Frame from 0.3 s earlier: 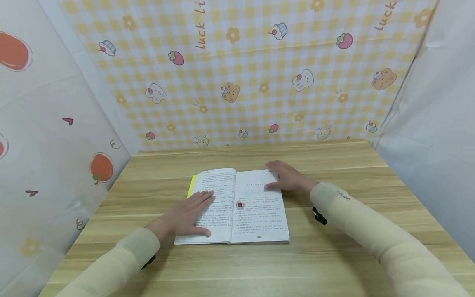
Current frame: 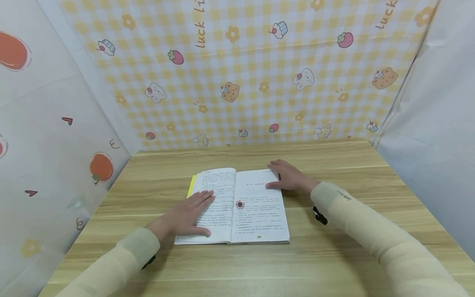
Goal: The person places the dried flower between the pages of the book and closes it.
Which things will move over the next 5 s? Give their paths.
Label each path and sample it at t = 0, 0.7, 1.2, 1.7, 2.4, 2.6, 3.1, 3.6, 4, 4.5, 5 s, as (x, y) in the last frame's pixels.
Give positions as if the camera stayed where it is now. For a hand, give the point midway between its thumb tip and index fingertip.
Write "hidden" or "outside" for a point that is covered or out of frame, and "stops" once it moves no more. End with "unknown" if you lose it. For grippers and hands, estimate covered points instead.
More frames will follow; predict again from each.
right hand: (265, 176) (264, 173) (269, 174) (267, 179) (234, 201) (229, 204) (223, 210) (220, 212) (218, 214) (224, 209) (265, 191)

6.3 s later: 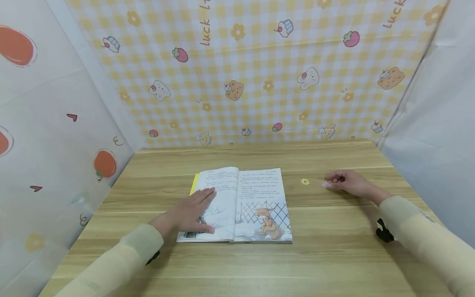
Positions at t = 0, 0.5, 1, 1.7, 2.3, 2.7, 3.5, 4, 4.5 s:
pink dried flower: (326, 185) (326, 185) (326, 185) (320, 183) (295, 186) (274, 189) (246, 198) (245, 202) (246, 202)
right hand: (326, 183) (324, 185) (324, 186) (318, 185) (290, 190) (271, 194) (243, 205) (244, 207) (249, 203)

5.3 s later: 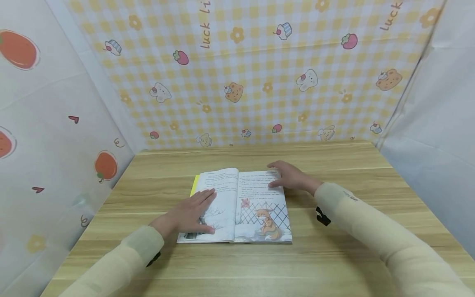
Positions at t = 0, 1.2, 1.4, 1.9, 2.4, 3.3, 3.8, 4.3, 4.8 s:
right hand: (266, 176) (268, 178) (268, 177) (273, 166) (270, 181) (240, 201) (230, 210) (228, 212) (225, 214)

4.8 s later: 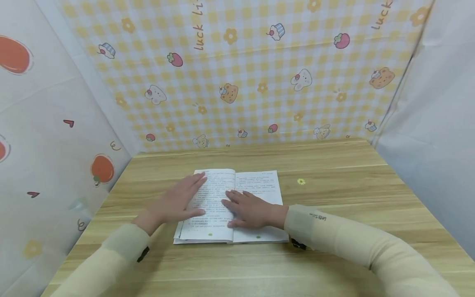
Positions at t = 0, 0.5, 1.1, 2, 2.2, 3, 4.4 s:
left hand: (201, 195) (210, 210) unknown
right hand: (221, 215) (220, 215) (221, 215) (260, 193) (273, 188) (299, 181) (299, 183)

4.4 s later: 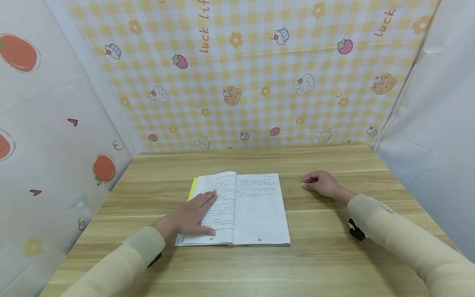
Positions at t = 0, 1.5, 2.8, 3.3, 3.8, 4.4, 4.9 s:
yellow dried flower: (303, 184) (247, 208) (243, 211) stops
right hand: (301, 186) (246, 209) (251, 196) (271, 185) (273, 189) unknown

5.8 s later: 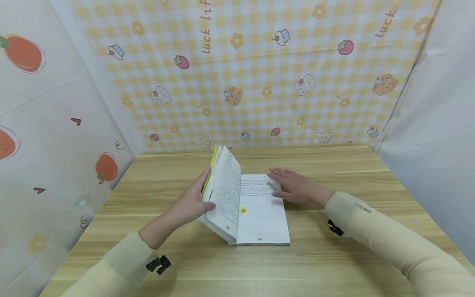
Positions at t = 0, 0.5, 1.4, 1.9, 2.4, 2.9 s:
yellow paperback book: (242, 203) (251, 205) (257, 202) (258, 203) (258, 207) (258, 208)
left hand: (209, 186) (231, 189) (251, 223) (240, 218) (235, 218) (235, 218)
right hand: (268, 184) (248, 163) (254, 166) (268, 180) (273, 193) (276, 199)

